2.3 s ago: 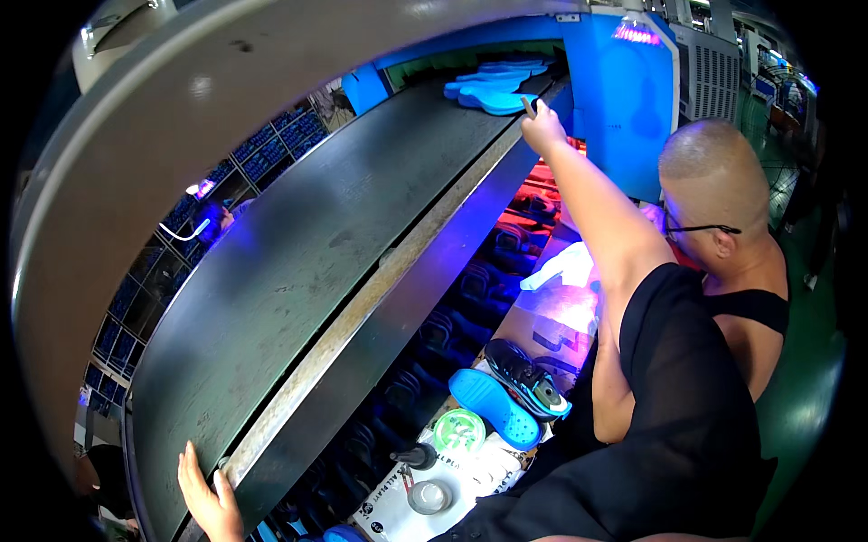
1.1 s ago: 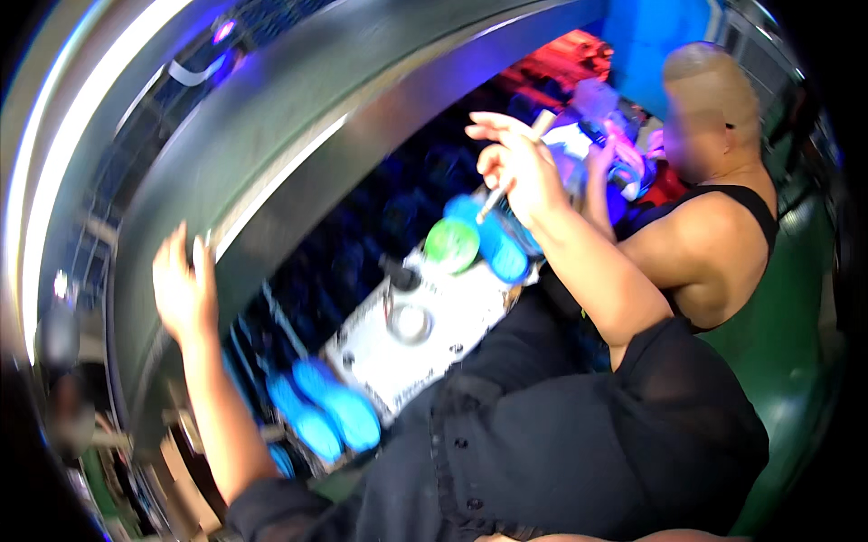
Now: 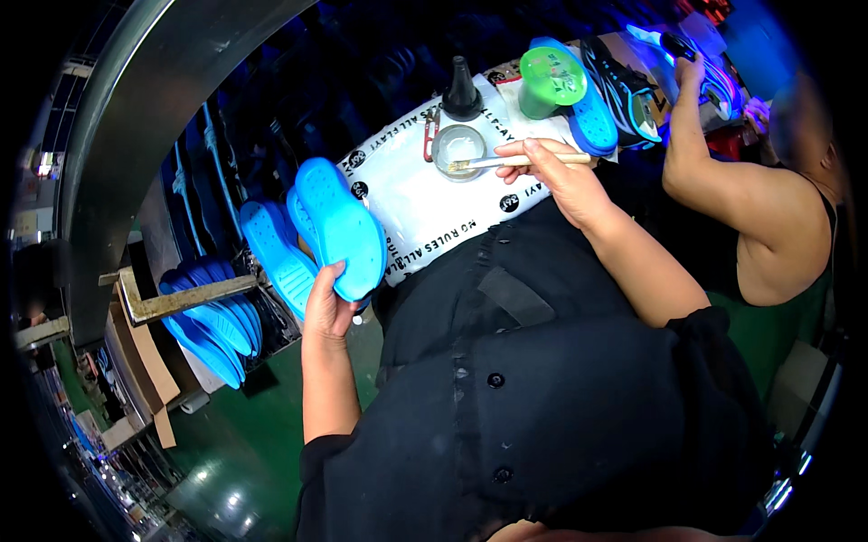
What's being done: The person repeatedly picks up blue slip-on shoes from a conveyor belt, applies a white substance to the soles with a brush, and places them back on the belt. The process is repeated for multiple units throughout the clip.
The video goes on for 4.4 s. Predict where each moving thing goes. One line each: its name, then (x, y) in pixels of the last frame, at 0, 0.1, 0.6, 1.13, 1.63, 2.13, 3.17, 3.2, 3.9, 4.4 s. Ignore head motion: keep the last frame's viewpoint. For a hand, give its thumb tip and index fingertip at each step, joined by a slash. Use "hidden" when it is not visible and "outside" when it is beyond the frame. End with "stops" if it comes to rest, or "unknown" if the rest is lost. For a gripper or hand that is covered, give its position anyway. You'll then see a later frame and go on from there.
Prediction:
wooden-handled brush: (522, 160) (514, 156) (492, 211) (492, 219) (499, 218) (489, 224) (576, 180) (583, 177) (635, 177) (554, 150)
blue shoe sole: (338, 225) (330, 207) (287, 167) (280, 175) (272, 197) (264, 194) (245, 151) (242, 145) hidden hidden
left hand: (340, 259)/(352, 253) (352, 248)/(359, 232) (387, 228)/(358, 211) (392, 234)/(368, 219) (395, 230)/(366, 208) (395, 230)/(378, 215) (364, 241)/(307, 195) (354, 243)/(293, 190) unknown
right hand: (531, 139)/(501, 152) (527, 134)/(497, 151) (463, 214)/(461, 209) (461, 221)/(471, 217) (467, 222)/(473, 219) (462, 218)/(466, 219) (537, 165)/(529, 181) (543, 162)/(533, 179) (629, 155)/(612, 171) (535, 137)/(531, 145)

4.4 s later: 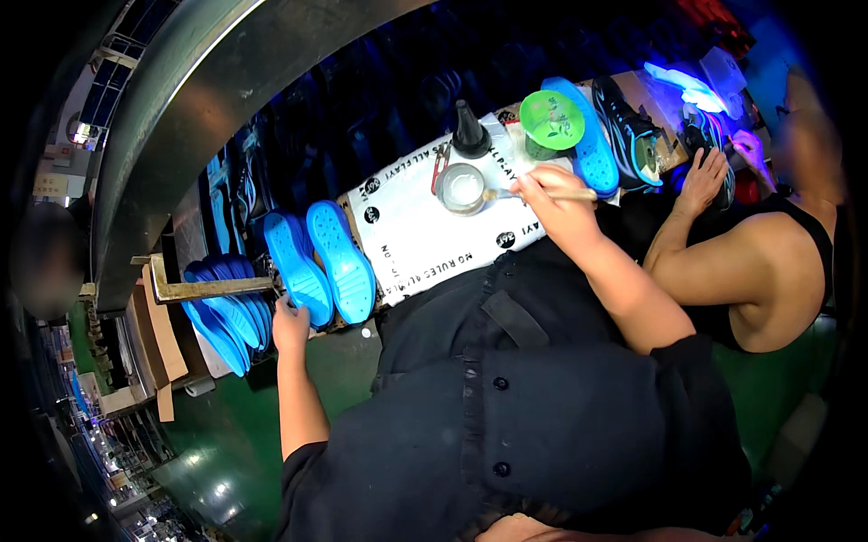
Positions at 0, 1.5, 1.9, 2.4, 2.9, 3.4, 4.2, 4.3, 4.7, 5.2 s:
wooden-handled brush: (540, 194) (469, 240) (462, 241) (466, 251) (464, 251) (493, 249) (615, 218) (614, 221) (558, 213) (537, 218)
blue shoe sole: (297, 267) (296, 192) (291, 196) (281, 215) (277, 221) (264, 219) hidden hidden hidden hidden
left hand: (301, 307)/(287, 300) (384, 251)/(372, 233) (385, 260)/(367, 234) (383, 262)/(371, 248) (383, 264)/(373, 253) (378, 261)/(362, 244) unknown
right hand: (522, 181)/(519, 188) (434, 234)/(441, 236) (427, 237)/(436, 238) (434, 247)/(442, 247) (429, 246)/(440, 250) (460, 235)/(470, 245) (605, 198)/(590, 212) (607, 200)/(591, 214) (540, 197)/(531, 213) (513, 205)/(507, 223)

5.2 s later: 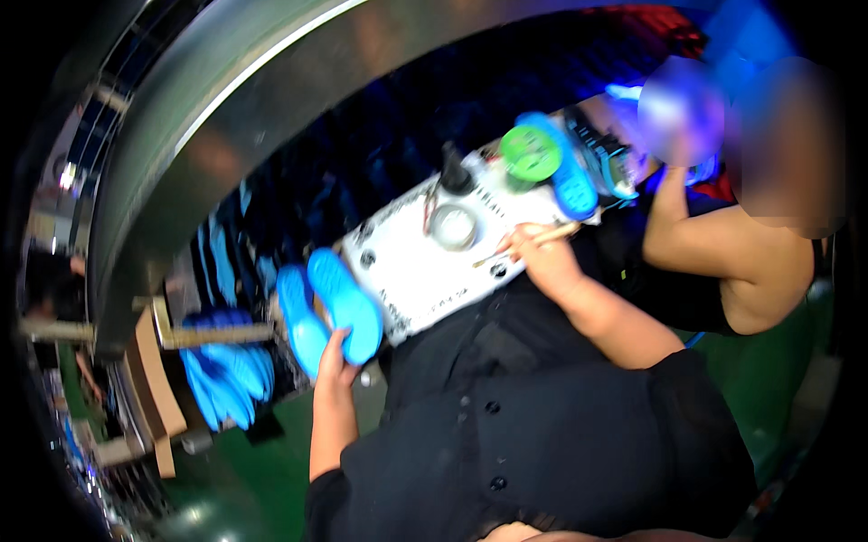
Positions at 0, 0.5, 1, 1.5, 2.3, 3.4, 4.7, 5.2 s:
wooden-handled brush: (529, 243) (484, 267) (478, 278) (477, 288) (481, 281) (576, 246) (528, 245) (482, 263)
blue shoe sole: (345, 304) (303, 276) (315, 281) (313, 295) (303, 312) hidden hidden hidden
blue shoe sole: (301, 318) (301, 318) (301, 318) (301, 318) (301, 318) (301, 318) (290, 300) (297, 276)
left hand: (348, 327)/(350, 317) (379, 289)/(350, 268) (392, 295)/(361, 273) (395, 301)/(361, 278) (386, 298)/(345, 283) (523, 253)/(505, 174) (294, 336)/(305, 341) (362, 307)/(339, 292)
right hand: (506, 233)/(501, 252) (451, 263)/(457, 273) (445, 274)/(455, 279) (448, 290)/(458, 288) (450, 276)/(459, 281) (543, 232)/(543, 246) (511, 230)/(504, 248) (455, 250)/(454, 270)

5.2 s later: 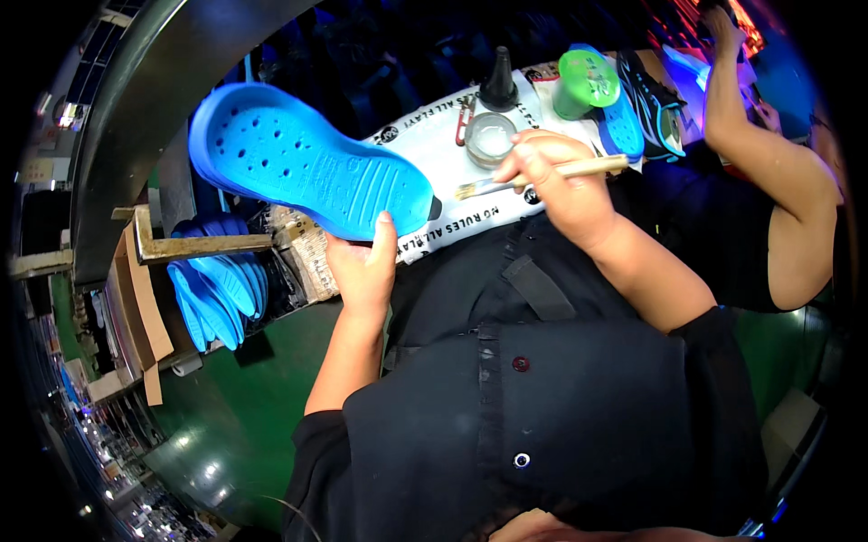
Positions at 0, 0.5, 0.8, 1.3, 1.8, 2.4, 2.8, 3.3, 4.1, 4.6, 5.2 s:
wooden-handled brush: (542, 176) (537, 191) (526, 199) (519, 208) (517, 208) (592, 188) (647, 182) (576, 159) (265, 261) (274, 274) (404, 209)
blue shoe sole: (312, 165) (319, 138) (322, 135) (303, 151) (295, 159) (374, 73) hidden hidden hidden hidden hidden
stack of blue shoe soles: (213, 291) (213, 291) (213, 291) (213, 291) (213, 291) (213, 291) (213, 291) (213, 291) (209, 296) (250, 338) (321, 293)
stack of blue shoe soles: (241, 278) (241, 278) (241, 278) (241, 278) (241, 278) (241, 278) (241, 278) (241, 278) (229, 259) (256, 294) (360, 224)
left hand: (384, 213)/(358, 193) (404, 213)/(377, 189) (406, 217)/(383, 191) (408, 215)/(381, 197) (408, 214)/(383, 195) (390, 227)/(362, 132) unknown
right hand: (515, 155)/(506, 179) (500, 183)/(505, 193) (491, 194)/(497, 199) (480, 203)/(490, 208) (482, 203)/(492, 204) (571, 172)/(567, 187) (633, 159)/(625, 174) (583, 125)/(544, 152) (246, 285)/(272, 244) (258, 298)/(258, 270) (378, 242)/(365, 202)

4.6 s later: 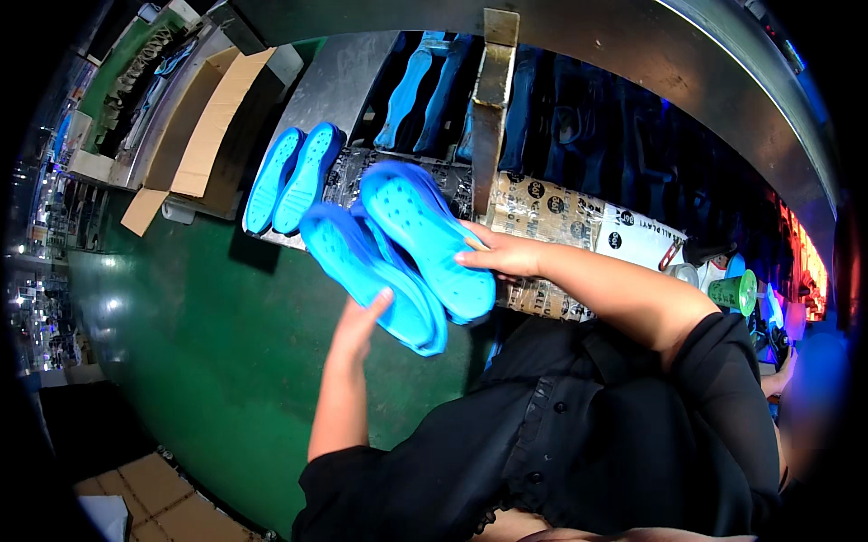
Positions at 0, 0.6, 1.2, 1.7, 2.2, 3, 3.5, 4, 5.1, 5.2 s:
wooden-handled brush: (480, 247) (613, 284) (678, 307) (720, 324) (707, 295) (697, 293) (710, 301) (730, 324) (715, 338) (713, 338)
stack of blue shoe soles: (376, 280) (522, 307) (594, 248) stops
stack of blue shoe soles: (430, 244) (568, 265) stops
blue shoe sole: hidden hidden hidden (559, 249) (557, 262) (630, 241) (625, 232) (677, 195) stops
left hand: (389, 293)/(383, 274) (528, 324)/(510, 288) (472, 240)/(457, 207) (541, 271)/(534, 261) (542, 287)/(530, 269) (630, 297)/(617, 255) (624, 287)/(612, 243) (668, 284)/(660, 235) (668, 295)/(668, 251) (668, 296)/(668, 252)
right hand: (456, 258)/(442, 221) (593, 297)/(576, 249) (667, 285)/(654, 273) (736, 315)/(713, 311) (706, 282)/(696, 287) (695, 281)/(691, 285) (711, 285)/(701, 288) (734, 313)/(719, 311) (707, 325)/(706, 325) (707, 326)/(705, 326)

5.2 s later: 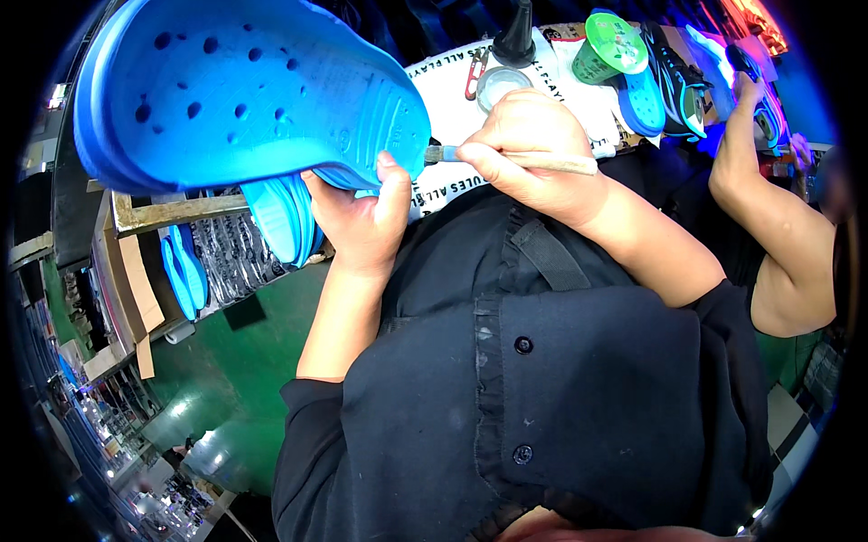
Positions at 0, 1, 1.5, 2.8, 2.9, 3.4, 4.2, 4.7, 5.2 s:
wooden-handled brush: (513, 157) (518, 165) (583, 151) (607, 121) (582, 116) (560, 129) (574, 167) (569, 164) (543, 172)
blue shoe sole: (260, 98) (231, 150) (226, 270) hidden hidden hidden hidden hidden hidden
blue shoe sole: hidden hidden hidden (251, 175) (251, 175) (270, 194) (310, 97) (310, 82) (307, 88)
left hand: (389, 160)/(322, 131) (391, 165)/(352, 142) (375, 172)/(312, 142) (252, 159)/(231, 144) (256, 215)/(235, 201) (287, 218)/(288, 213) (391, 172)/(335, 137) (405, 172)/(354, 139) (413, 179)/(353, 149)
right hand: (471, 154)/(481, 152) (471, 155)/(483, 154) (556, 128)/(543, 137) (596, 102)/(579, 120) (574, 99)/(557, 118) (549, 111)/(536, 129) (542, 143)/(534, 158) (534, 144)/(532, 156) (505, 161)/(516, 164)

